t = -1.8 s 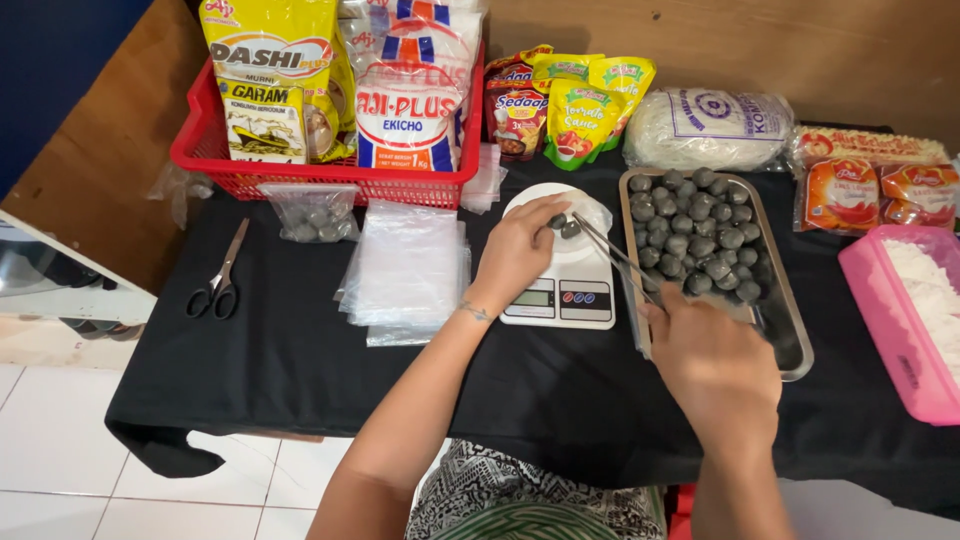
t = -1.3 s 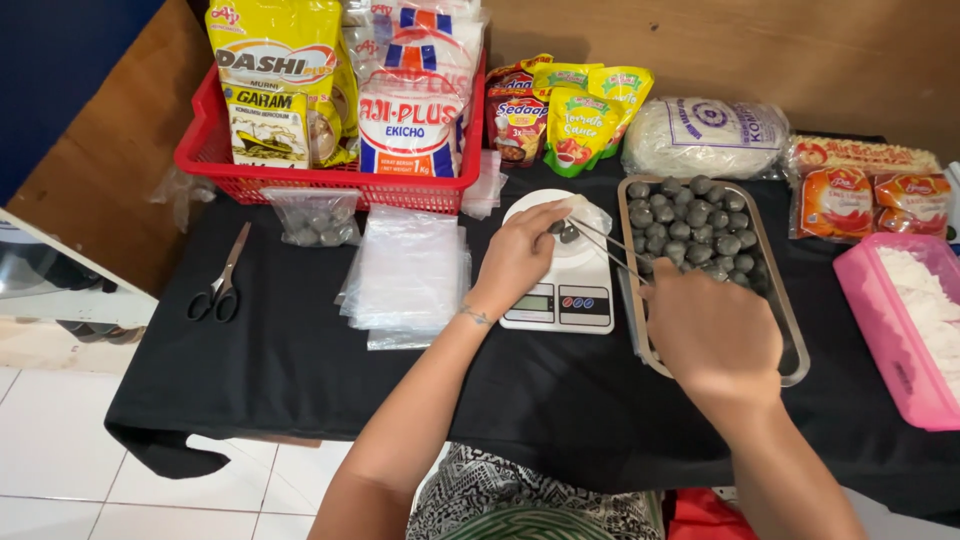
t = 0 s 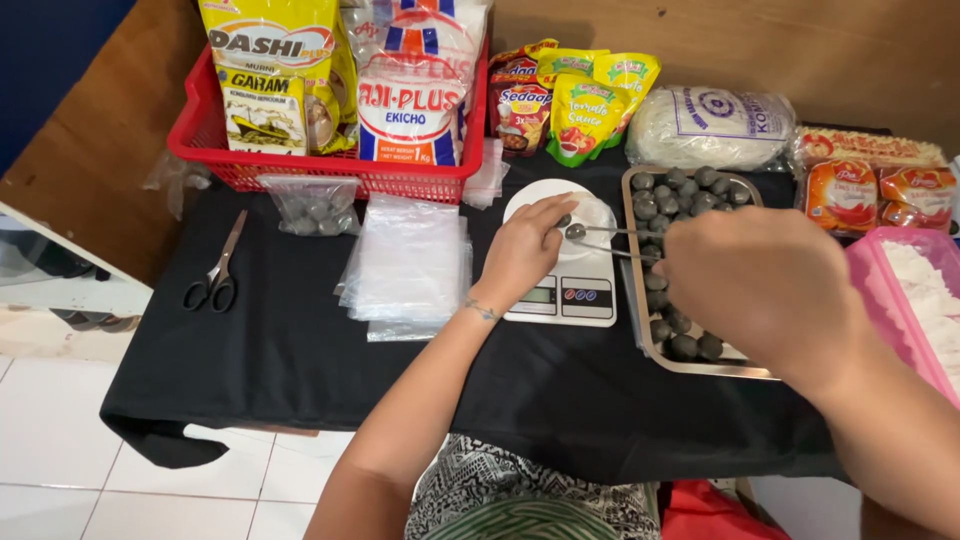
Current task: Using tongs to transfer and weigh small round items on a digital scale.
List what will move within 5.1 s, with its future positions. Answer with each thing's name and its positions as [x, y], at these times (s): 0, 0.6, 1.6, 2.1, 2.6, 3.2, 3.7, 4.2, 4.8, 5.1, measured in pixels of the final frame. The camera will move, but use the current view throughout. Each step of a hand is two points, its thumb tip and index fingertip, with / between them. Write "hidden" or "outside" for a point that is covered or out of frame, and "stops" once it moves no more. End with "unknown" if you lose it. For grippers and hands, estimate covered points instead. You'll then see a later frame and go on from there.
metal tongs: [630, 243] [632, 221] [637, 222] [842, 184] [558, 336] [673, 281] [609, 277] [674, 275] [812, 358] [807, 357]
dark gray ball: [576, 233] [585, 211] stops
right hand: [680, 252]/[721, 281] [708, 244]/[693, 254] [727, 243]/[722, 260] [852, 296]/[851, 251] [564, 437]/[561, 391] [639, 416]/[584, 354] [592, 494]/[490, 415] [673, 372]/[637, 348] [840, 415]/[860, 411] [836, 408]/[856, 410]

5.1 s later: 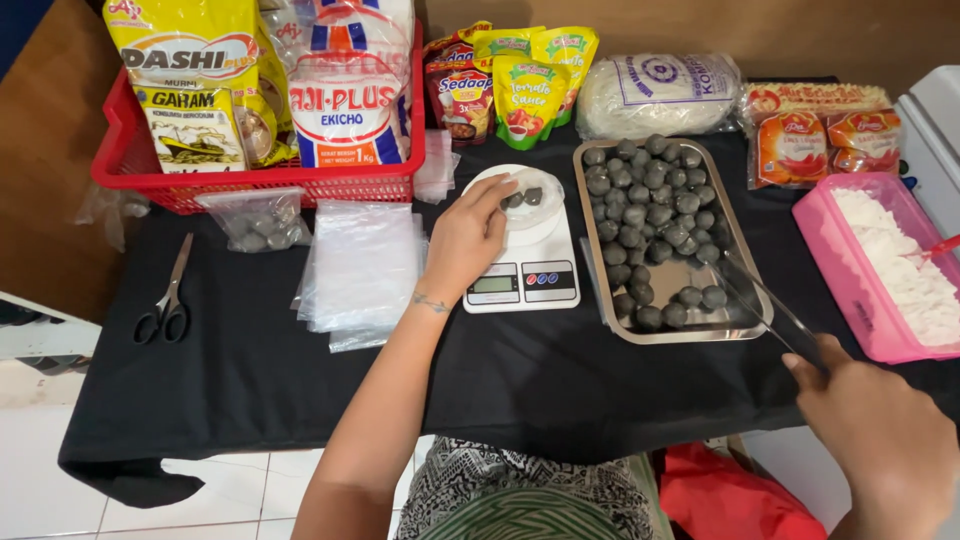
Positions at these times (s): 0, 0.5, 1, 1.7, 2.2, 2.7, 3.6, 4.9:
metal tongs: [770, 310] [758, 300] [764, 308] [717, 250] [707, 263] [762, 285] [736, 280] [722, 269]
right hand: [801, 358]/[821, 357] [788, 352]/[810, 361] [791, 351]/[808, 361] [749, 293]/[766, 271] [731, 304]/[749, 292] [791, 334]/[819, 321] [771, 328]/[788, 315] [758, 328]/[781, 310]

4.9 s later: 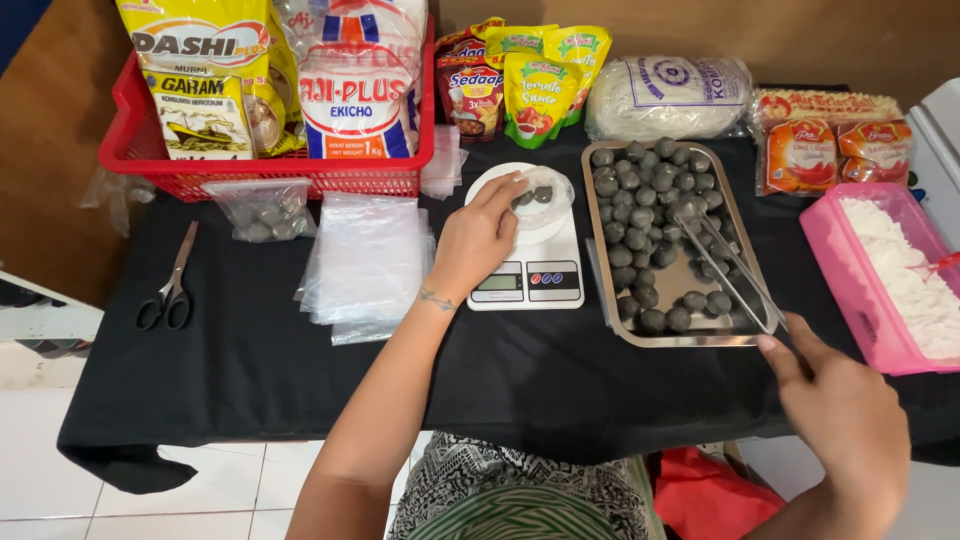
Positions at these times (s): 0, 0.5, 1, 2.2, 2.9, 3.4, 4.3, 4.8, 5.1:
metal tongs: [732, 274] [731, 270] [665, 257] [583, 252] [581, 249] [581, 250] [740, 240] [735, 246] [767, 253]
dark gray ball: [686, 212] [688, 206] [615, 195] [539, 205] stops
right hand: [767, 335]/[790, 318] [763, 335]/[780, 314] [706, 328]/[721, 300] [623, 307]/[635, 279] [615, 299]/[628, 294] [616, 304]/[638, 276] [729, 327]/[748, 296] [740, 332]/[769, 300] [757, 332]/[777, 311]

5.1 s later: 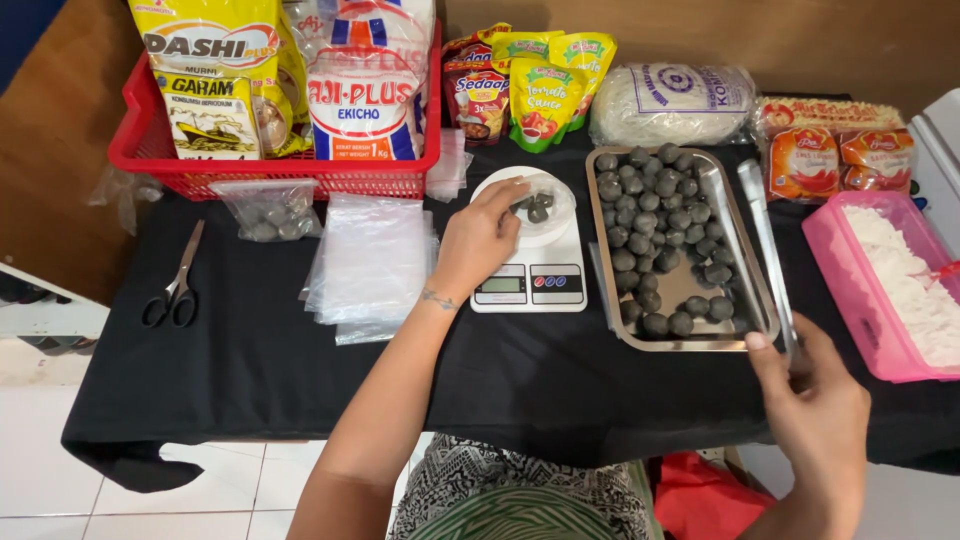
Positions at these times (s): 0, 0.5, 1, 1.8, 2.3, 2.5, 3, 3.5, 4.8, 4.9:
metal tongs: [770, 261] [737, 298] [743, 320] [717, 293] [701, 278] [700, 277] [702, 270] [703, 261] [577, 258] [577, 258]
dark gray ball: hidden hidden hidden hidden [648, 223] [646, 224] [652, 208] [655, 195] [527, 212] [527, 212]
right hand: [759, 339]/[779, 319] [760, 356]/[776, 341] [765, 376]/[786, 363] [742, 335]/[757, 324] [729, 326]/[747, 313] [727, 323]/[746, 311] [728, 319]/[745, 305] [738, 321]/[755, 306] [613, 310]/[627, 284] [613, 310]/[627, 284]

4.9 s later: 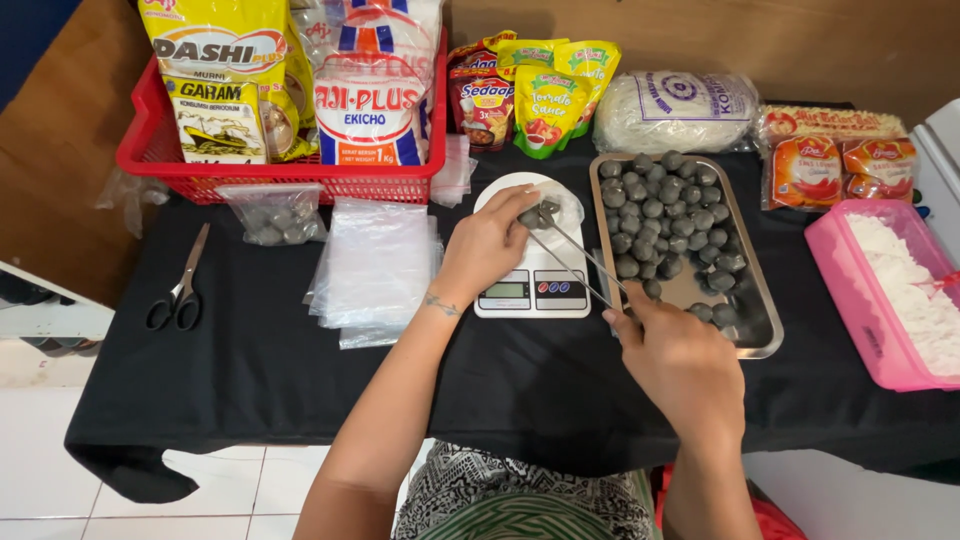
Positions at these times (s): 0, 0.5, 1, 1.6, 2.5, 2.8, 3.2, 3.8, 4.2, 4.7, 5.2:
metal tongs: [581, 264] [578, 266] [589, 266] [587, 265] [581, 264] [574, 262] [581, 267] [614, 285] [626, 276] [620, 282] [627, 278]
right hand: [617, 317]/[630, 290] [610, 319]/[629, 284] [628, 318]/[643, 291] [627, 319]/[643, 291] [611, 316]/[624, 285] [597, 303]/[617, 280] [607, 319]/[626, 290] [648, 350]/[664, 317] [646, 347]/[667, 313] [640, 353]/[662, 317] [641, 352]/[662, 319]

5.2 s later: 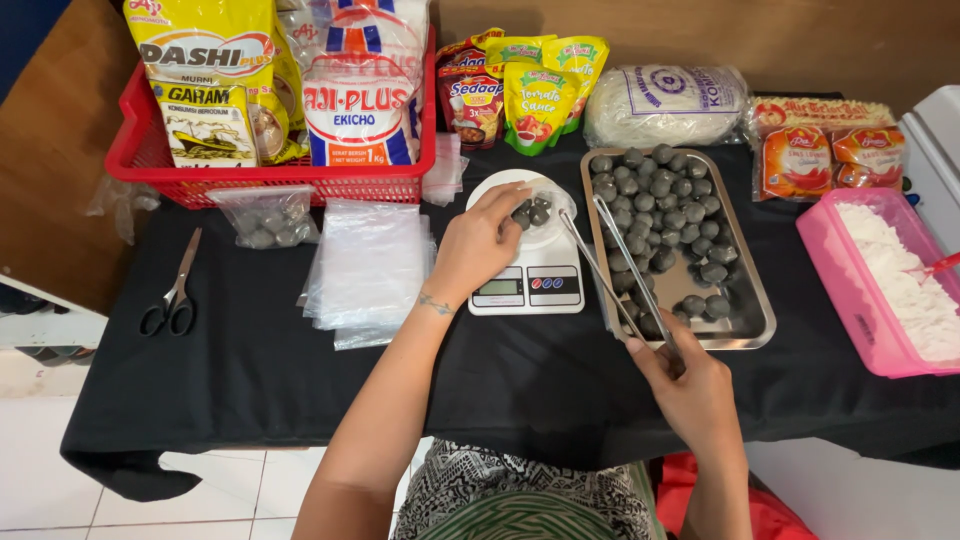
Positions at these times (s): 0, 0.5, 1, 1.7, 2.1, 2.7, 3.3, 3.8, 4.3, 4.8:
metal tongs: [619, 273] [634, 271] [771, 238] [752, 211] [747, 212] [728, 222] [619, 248] [592, 244] [589, 241] [584, 240]
dark gray ball: hidden hidden [700, 170] [700, 170] [698, 169] [664, 155] [550, 202] [536, 206] stops
right hand: [634, 347]/[655, 313] [654, 340]/[673, 313] [781, 289]/[803, 281] [770, 241]/[796, 234] [765, 244]/[786, 233] [760, 270]/[781, 250] [668, 298]/[673, 263] [635, 284]/[643, 257] [621, 279]/[638, 258] [611, 279]/[635, 261]

